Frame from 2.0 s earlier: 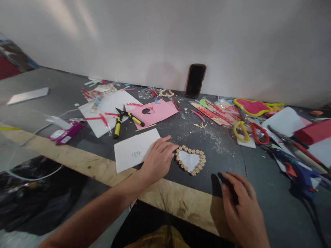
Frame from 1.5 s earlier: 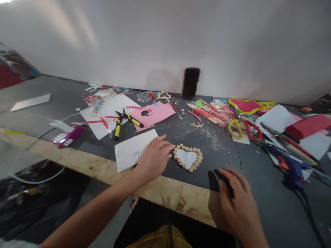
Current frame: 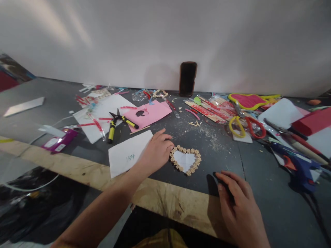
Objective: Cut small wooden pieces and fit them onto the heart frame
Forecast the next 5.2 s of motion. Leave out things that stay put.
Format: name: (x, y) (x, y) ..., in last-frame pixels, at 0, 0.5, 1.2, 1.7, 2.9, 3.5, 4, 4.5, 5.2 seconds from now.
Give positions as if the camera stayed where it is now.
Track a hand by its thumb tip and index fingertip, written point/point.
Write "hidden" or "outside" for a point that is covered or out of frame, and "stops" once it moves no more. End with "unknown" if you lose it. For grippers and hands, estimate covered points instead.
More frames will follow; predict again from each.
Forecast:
left hand: (170, 144)/(174, 148) (170, 144)/(173, 147) (170, 145)/(175, 147) (167, 145)/(176, 143) (165, 147)/(176, 145) (161, 148)/(170, 152) (161, 148)/(170, 152) (159, 154)/(169, 153) (166, 165)/(168, 155)

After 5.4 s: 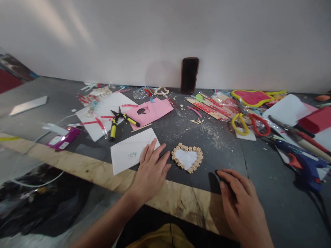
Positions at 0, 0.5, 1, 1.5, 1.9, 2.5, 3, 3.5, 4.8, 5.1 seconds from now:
left hand: (167, 163)/(169, 154) (167, 163)/(171, 155) (168, 163)/(171, 154) (167, 163)/(170, 154) (167, 163)/(171, 155) (165, 164)/(172, 159) (166, 163)/(172, 159) (165, 162)/(173, 154) (169, 165)/(175, 154) (170, 144)/(180, 134)
right hand: (222, 184)/(218, 173) (222, 184)/(218, 173) (222, 184)/(218, 173) (222, 184)/(218, 173) (222, 184)/(218, 173) (222, 184)/(218, 173) (222, 184)/(218, 173) (222, 184)/(218, 174) (222, 184)/(217, 173) (230, 184)/(225, 173)

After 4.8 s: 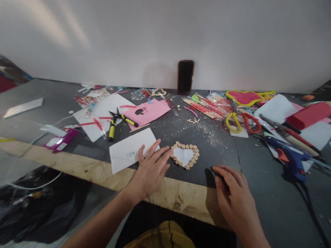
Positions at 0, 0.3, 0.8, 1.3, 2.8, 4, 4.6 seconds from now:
left hand: (166, 162)/(172, 151) (167, 142)/(176, 132) (176, 148)/(179, 136) (172, 144)/(177, 140) (176, 145)/(176, 141) (174, 144)/(173, 143) (174, 145)/(173, 142)
right hand: (217, 177)/(212, 168) (223, 178)/(219, 168) (216, 132)/(214, 124) (188, 139)/(183, 135) (182, 143)/(177, 139) stops

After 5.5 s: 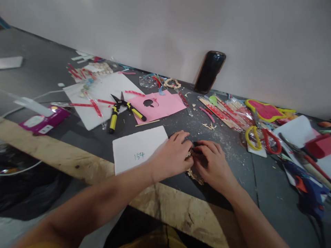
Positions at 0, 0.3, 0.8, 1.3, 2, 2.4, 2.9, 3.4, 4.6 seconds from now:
left hand: (190, 156)/(189, 149) (190, 155)/(189, 149) (190, 155)/(189, 150) (189, 153)/(189, 150) (190, 155)/(190, 150) (189, 152)/(192, 146) (183, 151)/(186, 149) (180, 155)/(182, 154) (183, 152)/(183, 154)
right hand: (197, 157)/(194, 152) (196, 156)/(194, 152) (196, 156)/(194, 152) (197, 156)/(193, 152) (198, 156)/(193, 150) (201, 153)/(197, 148) (233, 145)/(227, 139) (228, 147)/(223, 142) (222, 161)/(216, 156)

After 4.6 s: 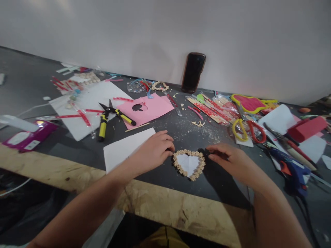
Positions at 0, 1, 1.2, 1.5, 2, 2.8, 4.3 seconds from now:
left hand: (173, 151)/(174, 153) (174, 150)/(173, 154) (173, 150)/(173, 154) (173, 149)/(173, 153) (176, 159)/(179, 152) stops

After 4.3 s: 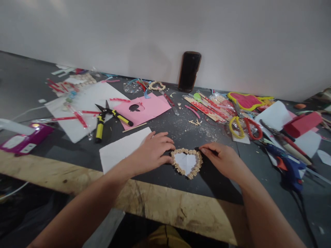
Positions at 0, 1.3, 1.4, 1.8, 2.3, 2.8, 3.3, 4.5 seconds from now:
small wooden flower piece: hidden hidden hidden (218, 181) (224, 182) (225, 182) (205, 155) (199, 152)
left hand: (174, 160)/(175, 150) (163, 167)/(171, 160) (166, 167)/(172, 159) (193, 155)/(196, 151) (196, 153)/(200, 154) (197, 151)/(201, 152) (191, 184)/(193, 182) (188, 188)/(192, 185)
right hand: (204, 149)/(199, 151) (195, 179)/(188, 175) (195, 179)/(189, 177) (219, 184)/(214, 178) (226, 184)/(221, 178) (227, 184)/(221, 180) (211, 156)/(207, 156) (202, 151)/(199, 151)

